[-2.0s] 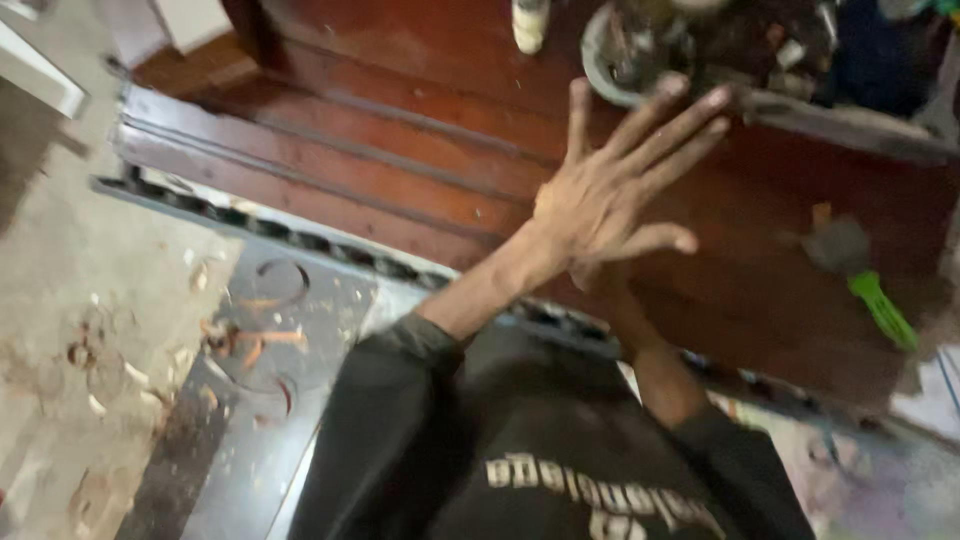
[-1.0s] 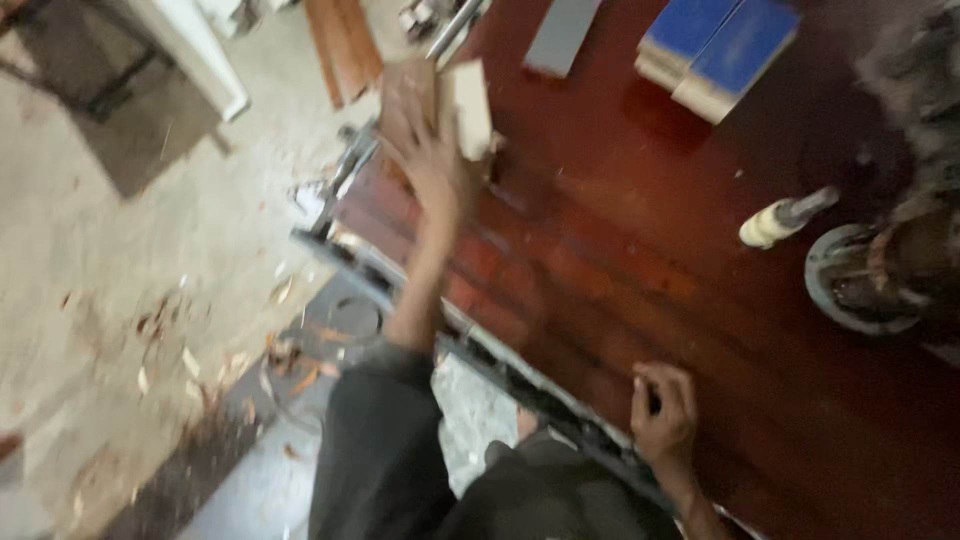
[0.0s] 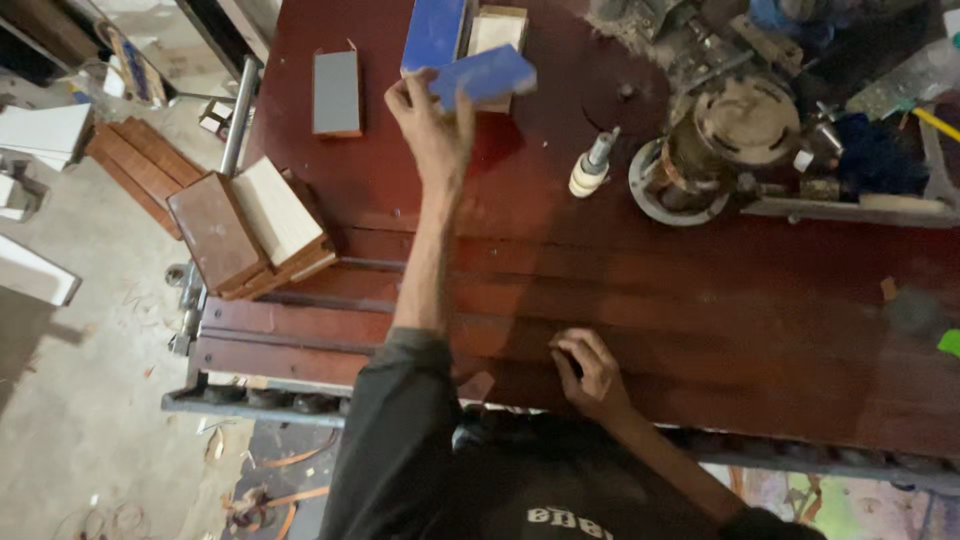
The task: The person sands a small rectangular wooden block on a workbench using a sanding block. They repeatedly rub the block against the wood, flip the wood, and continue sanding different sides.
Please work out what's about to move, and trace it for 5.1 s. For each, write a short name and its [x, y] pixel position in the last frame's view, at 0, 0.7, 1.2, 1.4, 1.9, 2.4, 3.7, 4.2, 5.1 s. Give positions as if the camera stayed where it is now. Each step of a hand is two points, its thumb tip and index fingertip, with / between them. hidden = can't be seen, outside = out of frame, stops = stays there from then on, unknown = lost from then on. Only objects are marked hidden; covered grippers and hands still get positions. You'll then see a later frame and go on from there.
blue laminated wooden block: [483, 78] [521, 207] outside [789, 512] [643, 389] [603, 356] [593, 360] [616, 350] [650, 324]
left hand: [467, 97]/[437, 75] [557, 250]/[527, 180] [757, 501]/[730, 430] outside [725, 480]/[653, 412] [575, 364]/[529, 314] [569, 367]/[555, 347] [566, 351]/[554, 343] [605, 381]/[590, 358]
right hand: [555, 349]/[556, 341] [623, 441]/[615, 414] [803, 483]/[729, 481] [837, 474]/[737, 450] [691, 413]/[637, 395] [623, 358]/[597, 348] [590, 403]/[612, 329] [600, 385]/[630, 330] [636, 358]/[653, 310]

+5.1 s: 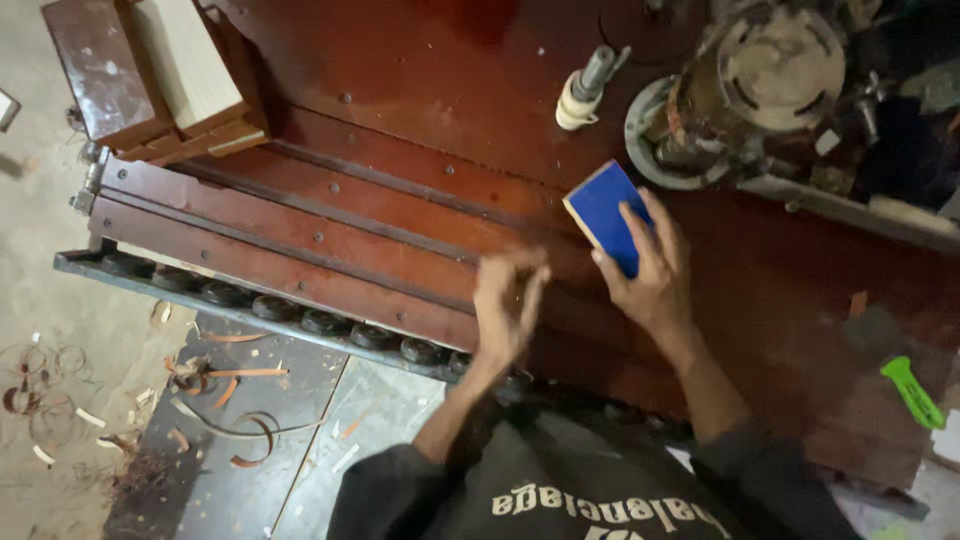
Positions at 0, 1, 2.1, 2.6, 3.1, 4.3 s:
blue laminated wooden block: [615, 219] [649, 257] [508, 151] [525, 171] [494, 120] [551, 296]
left hand: [557, 272]/[546, 247] [583, 161]/[580, 134] [461, 156]/[465, 130] [499, 187]/[488, 140] [490, 150]/[439, 117] [608, 265]/[639, 216]
right hand: [593, 254]/[621, 204] [605, 273]/[635, 237] [490, 198]/[481, 180] [527, 247]/[509, 201] [578, 350]/[568, 308] [599, 329]/[598, 309]

